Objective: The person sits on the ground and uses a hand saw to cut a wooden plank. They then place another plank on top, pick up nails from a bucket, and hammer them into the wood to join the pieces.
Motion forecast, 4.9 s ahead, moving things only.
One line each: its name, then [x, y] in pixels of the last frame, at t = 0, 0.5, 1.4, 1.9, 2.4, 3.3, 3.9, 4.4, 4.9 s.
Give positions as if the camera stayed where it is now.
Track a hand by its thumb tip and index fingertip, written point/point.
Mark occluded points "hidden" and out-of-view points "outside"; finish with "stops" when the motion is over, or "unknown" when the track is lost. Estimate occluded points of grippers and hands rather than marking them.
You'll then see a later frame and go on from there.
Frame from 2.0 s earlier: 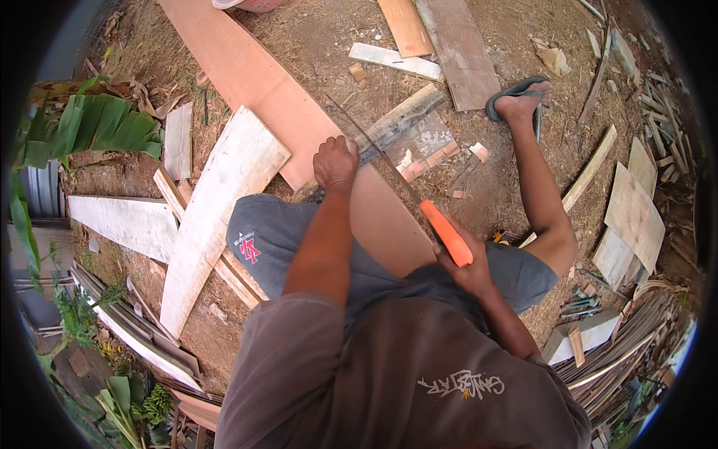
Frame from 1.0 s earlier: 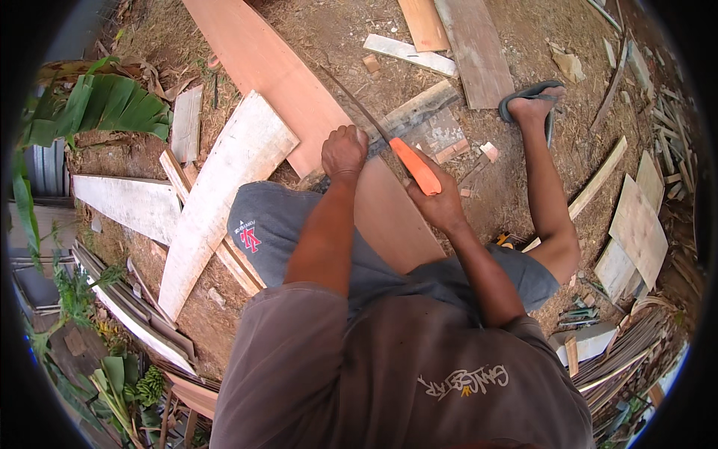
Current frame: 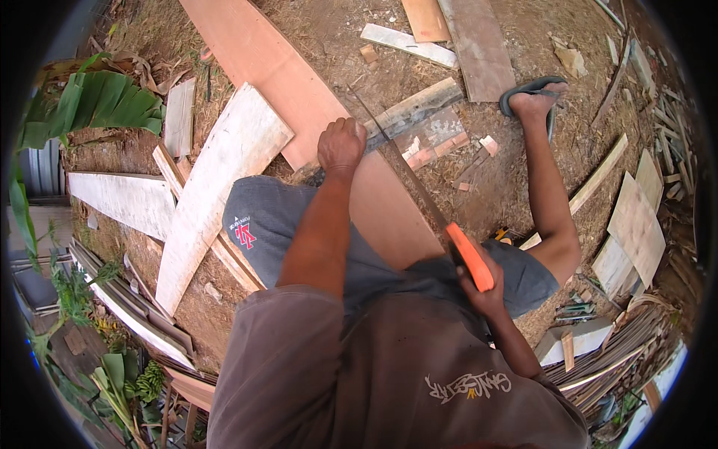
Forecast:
hand saw with orange handle: [435, 209] [473, 257] [418, 181] [392, 141] [389, 137] [463, 267] [475, 240] [524, 278] [513, 254]
left hand: [359, 127]/[353, 130] [356, 123]/[348, 128] [354, 122]/[347, 127] [353, 121]/[346, 126] [354, 120]/[346, 126] [353, 121]/[346, 126] [351, 120]/[343, 126] [347, 119]/[340, 124] [343, 115]/[336, 124]
right hand: [449, 248]/[454, 216] [481, 312]/[489, 278] [441, 240]/[449, 204] [417, 197]/[422, 163] [419, 191]/[423, 159] [484, 322]/[494, 290] [464, 285]/[473, 249] [477, 320]/[490, 286] [468, 293]/[478, 256]

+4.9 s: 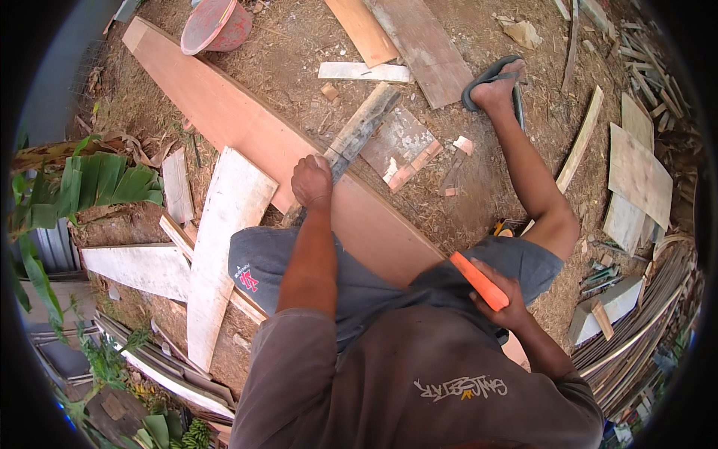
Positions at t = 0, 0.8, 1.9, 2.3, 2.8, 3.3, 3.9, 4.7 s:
hand saw with orange handle: [442, 249] [374, 187] [450, 131] [442, 127] [441, 126] [434, 123] stops
long weathered timber batten: [334, 166] [331, 169] [314, 190] [314, 190] [314, 190] [321, 176] [326, 172] [331, 167]
left hand: [317, 156]/[314, 165] [319, 159]/[315, 167] [300, 133]/[287, 129] [305, 168]/[297, 157] [308, 183]/[303, 162] [320, 192]/[316, 167] [329, 195]/[324, 171] [334, 191]/[331, 168]
right hand: [467, 293]/[466, 255] [411, 231]/[405, 197] [483, 169]/[480, 178] [475, 172]/[470, 171] [475, 182]/[492, 180] [422, 212]/[424, 190] [420, 218]/[422, 203] [419, 214]/[421, 209]

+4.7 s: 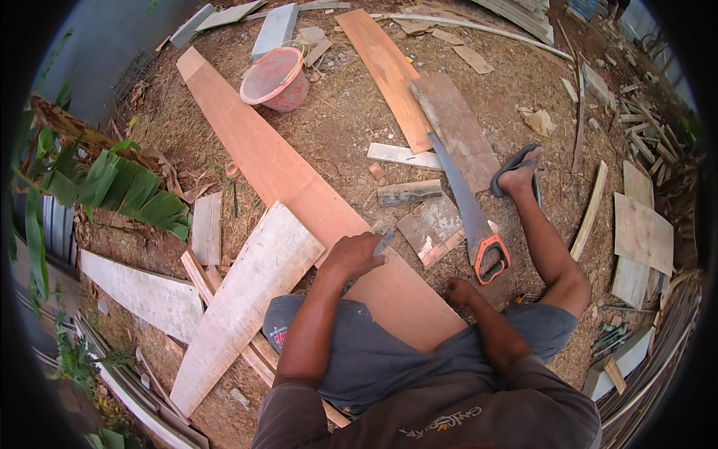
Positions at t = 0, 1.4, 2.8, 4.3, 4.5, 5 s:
long weathered timber batten: [380, 239] [381, 236] [375, 238] [344, 278] hidden hidden
short weathered timber block: [408, 192] [408, 192] [408, 192] [408, 192] [401, 193] [425, 152]
stained rectangular plywood board: [457, 129] [457, 129] [453, 130] [275, 195] [287, 208] [328, 190]
left hand: [384, 261]/[380, 239] [383, 264]/[380, 242] [381, 268]/[378, 249] [259, 209]/[248, 199] [256, 217]/[249, 202] [300, 193]/[300, 182]
right hand: [444, 293]/[446, 289] [479, 226]/[486, 219] [483, 168]/[499, 151] [406, 190]/[408, 174] [420, 197]/[417, 176] [437, 179]/[446, 147]

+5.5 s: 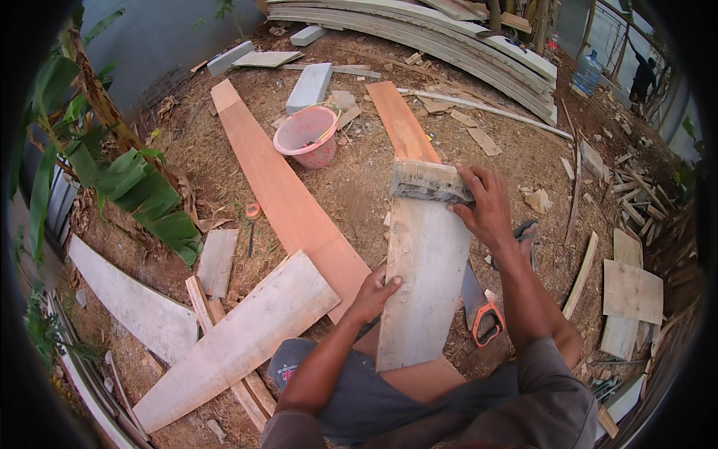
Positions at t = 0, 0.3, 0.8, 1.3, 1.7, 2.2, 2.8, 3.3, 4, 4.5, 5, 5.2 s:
long weathered timber batten: hidden hidden hidden hidden hidden hidden hidden hidden hidden hidden [370, 305] [335, 309]
short weathered timber block: [431, 182] [443, 188] [448, 195] [455, 196] [468, 205] [513, 236] [542, 266] [462, 323] [423, 342] [412, 367] [412, 314] [408, 313]
stained rectangular plywood board: [424, 269] [431, 272] [433, 275] [441, 277] [445, 287] [450, 291] [466, 304] [443, 278] [412, 296] [392, 306] [454, 249] [450, 251]
left hand: [401, 276]/[403, 265] [411, 284]/[413, 268] [410, 294]/[409, 265] [417, 300]/[416, 271] [420, 308]/[421, 271] [413, 309]/[416, 283] [423, 322]/[422, 294] [432, 348]/[422, 271] [382, 362]/[386, 335] [367, 376]/[388, 350] [372, 331]/[354, 304] [337, 331]/[320, 314]
right hand: [455, 209]/[461, 166] [464, 216]/[472, 173] [471, 224]/[480, 180] [481, 229]/[484, 178] [488, 240]/[489, 181] [524, 270]/[536, 199] [539, 293]/[561, 230] [484, 295]/[499, 278] [475, 301]/[451, 292] [439, 333]/[431, 322] [483, 305]/[479, 294] [476, 306]/[471, 296]

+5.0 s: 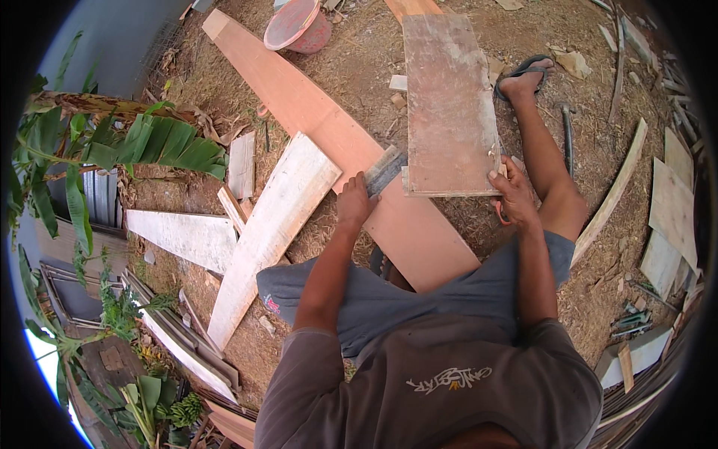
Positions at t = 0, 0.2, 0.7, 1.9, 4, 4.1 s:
long weathered timber batten: [381, 174] [347, 183] [255, 196] stops
stained rectangular plywood board: [449, 103] [444, 107] [354, 134] [352, 128] [348, 123] [348, 124]
left hand: [381, 202]/[360, 175] [344, 205]/[325, 191] [355, 189]/[347, 180] [356, 189]/[345, 177] [332, 144]/[326, 132] [331, 145]/[324, 133]
right hand: [490, 172]/[489, 159] [482, 173]/[480, 160] [400, 168]/[404, 154] [410, 166]/[413, 144] [414, 156]/[411, 135] [410, 154]/[406, 134]

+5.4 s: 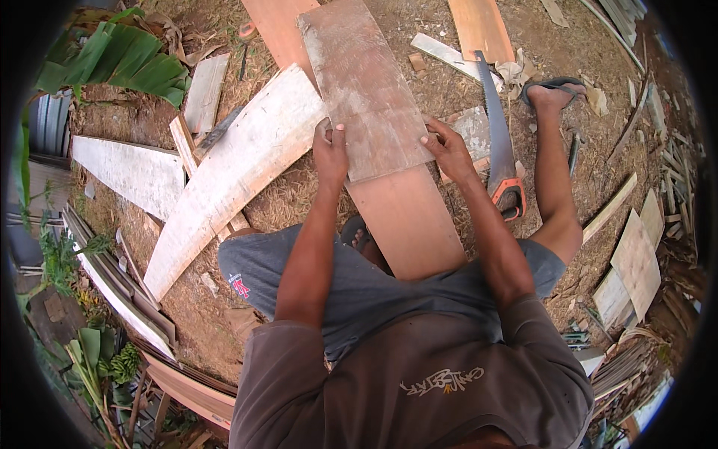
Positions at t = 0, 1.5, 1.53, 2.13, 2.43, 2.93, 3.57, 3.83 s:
left hand: [343, 126]/[333, 120] [339, 132]/[328, 126] [338, 135]/[329, 131] [345, 145]/[342, 138] [348, 145]/[343, 137] [380, 133]/[369, 104] [399, 134]/[393, 113] [401, 136]/[392, 116]
right hand: [420, 139]/[422, 119] [416, 145]/[422, 123] [417, 144]/[422, 123] [417, 139]/[421, 117] [417, 139]/[420, 117] [414, 142]/[421, 117] [470, 162]/[475, 153] [460, 157]/[465, 150]

